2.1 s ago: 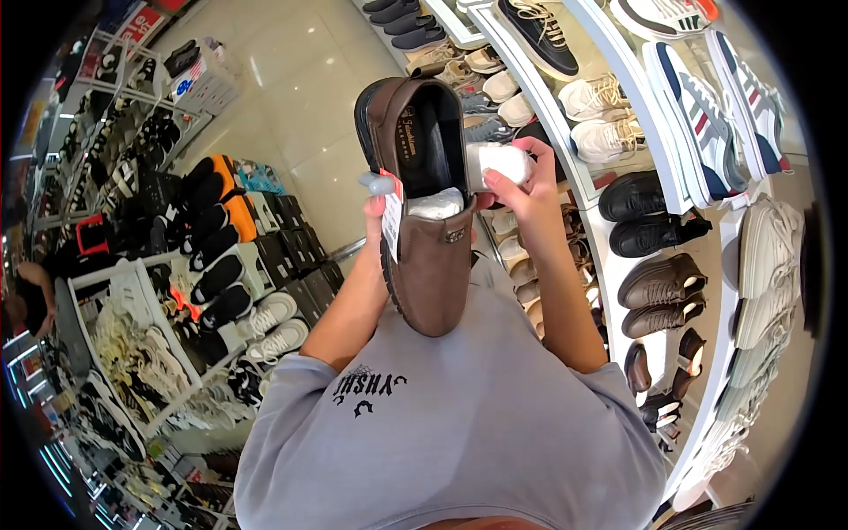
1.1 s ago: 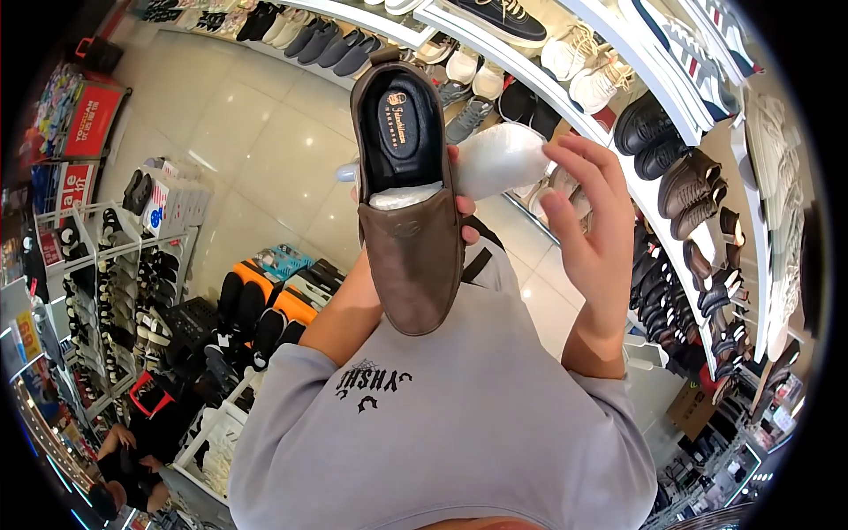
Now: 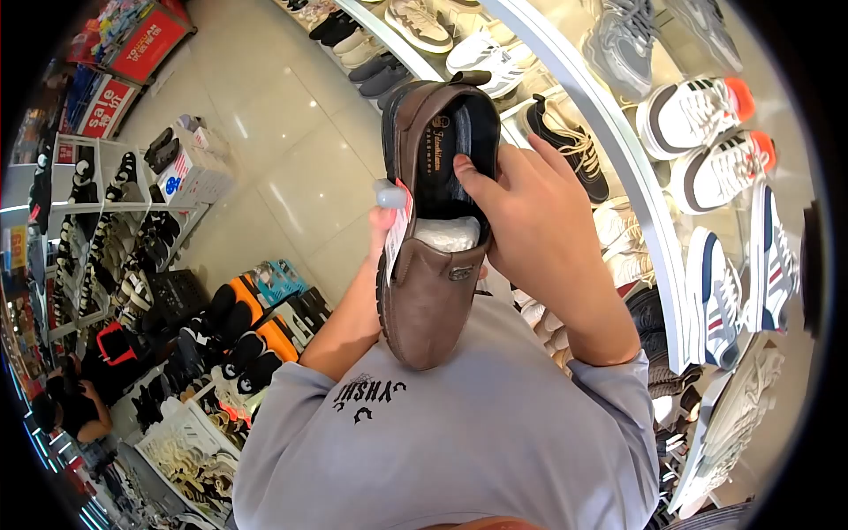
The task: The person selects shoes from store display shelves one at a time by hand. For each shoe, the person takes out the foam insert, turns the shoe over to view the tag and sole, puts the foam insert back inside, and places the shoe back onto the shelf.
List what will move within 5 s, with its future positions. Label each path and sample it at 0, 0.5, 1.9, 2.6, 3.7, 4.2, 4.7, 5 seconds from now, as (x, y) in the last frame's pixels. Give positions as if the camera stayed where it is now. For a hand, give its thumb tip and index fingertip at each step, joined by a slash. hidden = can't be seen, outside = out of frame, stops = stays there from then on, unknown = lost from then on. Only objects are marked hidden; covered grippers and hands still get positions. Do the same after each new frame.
brown leather slip-on shoe: (433, 225) (325, 110) outside (159, 8) outside outside outside outside
long white foam toe insert: (447, 235) (327, 114) hidden (157, 1) outside outside outside outside
left hand: (380, 202)/(463, 173) (290, 74)/(365, 79) outside/(200, 3) (153, 6)/(166, 7) outside outside outside outside
right hand: (493, 197)/(467, 166) (368, 80)/(334, 53) outside (151, 5)/(161, 2) outside outside outside outside

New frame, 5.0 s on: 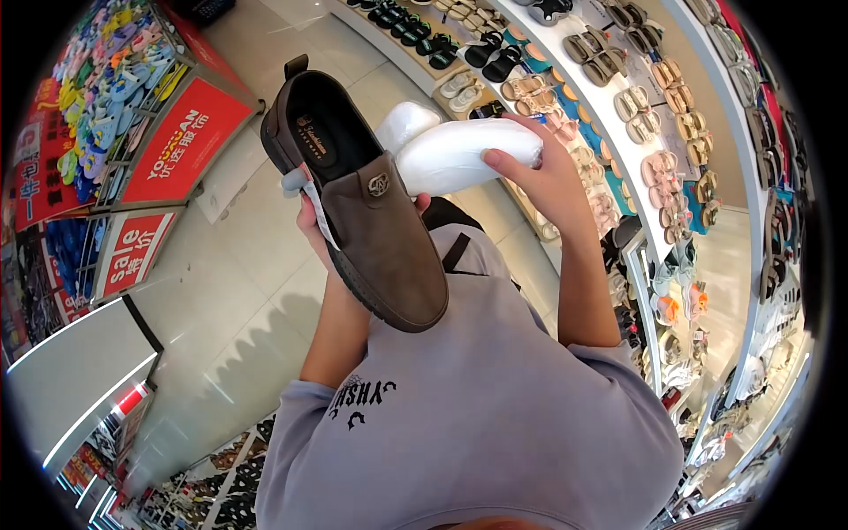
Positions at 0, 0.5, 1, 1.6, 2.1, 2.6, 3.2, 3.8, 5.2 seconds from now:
brown leather slip-on shoe: (355, 199) (262, 89) (222, 1) outside outside outside outside outside (678, 306)
short white foam block: (404, 126) (301, 29) outside outside outside outside outside outside (670, 351)
long white foam toe insert: (469, 155) (356, 46) outside outside outside outside outside (570, 22) (688, 325)
left hand: (294, 191)/(356, 142) (213, 94)/(270, 51) (186, 16)/outside outside outside outside outside outside (696, 294)/(674, 315)
right hand: (488, 155)/(504, 119) (369, 15)/(376, 14) outside outside outside outside outside (578, 6)/(661, 101) (681, 314)/(687, 329)

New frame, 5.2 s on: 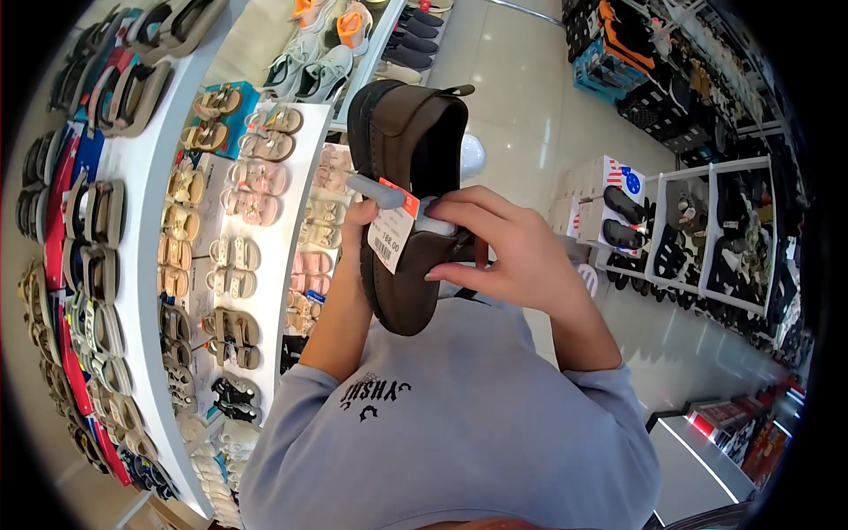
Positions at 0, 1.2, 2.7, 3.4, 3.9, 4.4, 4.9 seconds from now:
brown leather slip-on shoe: (405, 205) outside outside outside outside outside outside
short white foam block: (470, 156) outside outside outside hidden hidden hidden
long white foam toe insert: (435, 219) outside hidden hidden hidden hidden hidden
left hand: (365, 201)/(413, 177) outside outside outside outside outside unknown
right hand: (440, 276)/(440, 212) outside outside outside outside unknown

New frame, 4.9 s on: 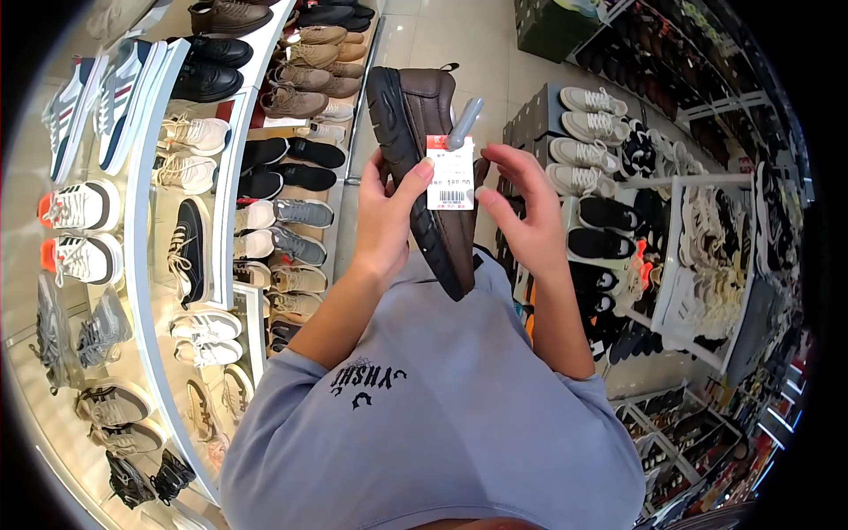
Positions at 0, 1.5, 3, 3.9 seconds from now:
brown leather slip-on shoe: (427, 180) outside hidden hidden
left hand: (426, 164)/(405, 147) outside unknown
right hand: (480, 193)/(492, 150) outside unknown

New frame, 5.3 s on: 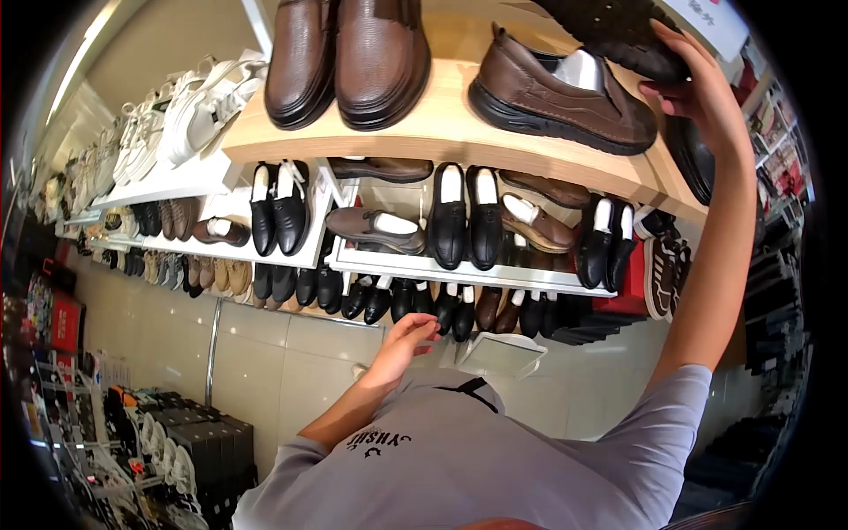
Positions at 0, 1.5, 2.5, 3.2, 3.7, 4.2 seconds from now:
brown leather slip-on shoe: (616, 29) outside outside outside hidden hidden
white sneaker with green panels: (140, 143) (140, 143) (141, 142) (109, 374) (126, 384) (122, 366)
left hand: (429, 324)/(436, 320) (186, 353)/(193, 349) (155, 352)/(161, 349) (95, 376)/(109, 356) (109, 382)/(117, 370) (103, 359)/(112, 348)
right hand: (667, 41)/(652, 24) (116, 255)/(110, 235) (118, 118)/(123, 98) (86, 371)/(79, 354) (110, 379)/(122, 375) (111, 351)/(118, 355)

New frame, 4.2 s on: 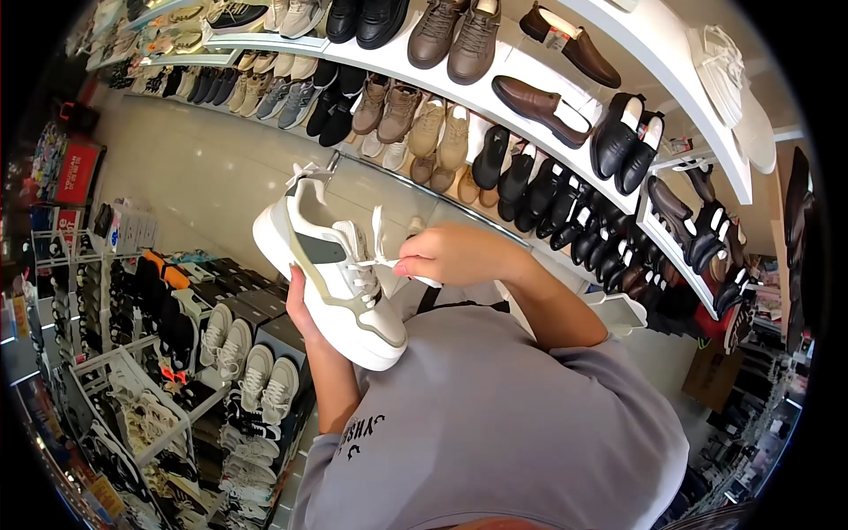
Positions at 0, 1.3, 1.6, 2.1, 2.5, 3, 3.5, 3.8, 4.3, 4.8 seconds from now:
white sneaker with green panels: (331, 276) (170, 124) (134, 158) (129, 148) (119, 131) (104, 145) (125, 97) (111, 102) (82, 170) (56, 162)
left hand: (291, 266)/(319, 236) (164, 130)/(189, 110) (133, 159)/(151, 140) (127, 149)/(144, 131) (110, 140)/(123, 122) (92, 163)/(103, 136) (108, 117)/(130, 92) (101, 121)/(116, 104) (74, 187)/(85, 169) (64, 181)/(74, 163)
right hand: (405, 265)/(414, 273) (212, 109)/(222, 109) (175, 135)/(185, 138) (160, 126)/(170, 131) (161, 91)/(167, 92) (191, 64)/(194, 67) (128, 76)/(124, 71) (117, 96)/(114, 93) (87, 108)/(86, 111) (68, 150)/(63, 154)

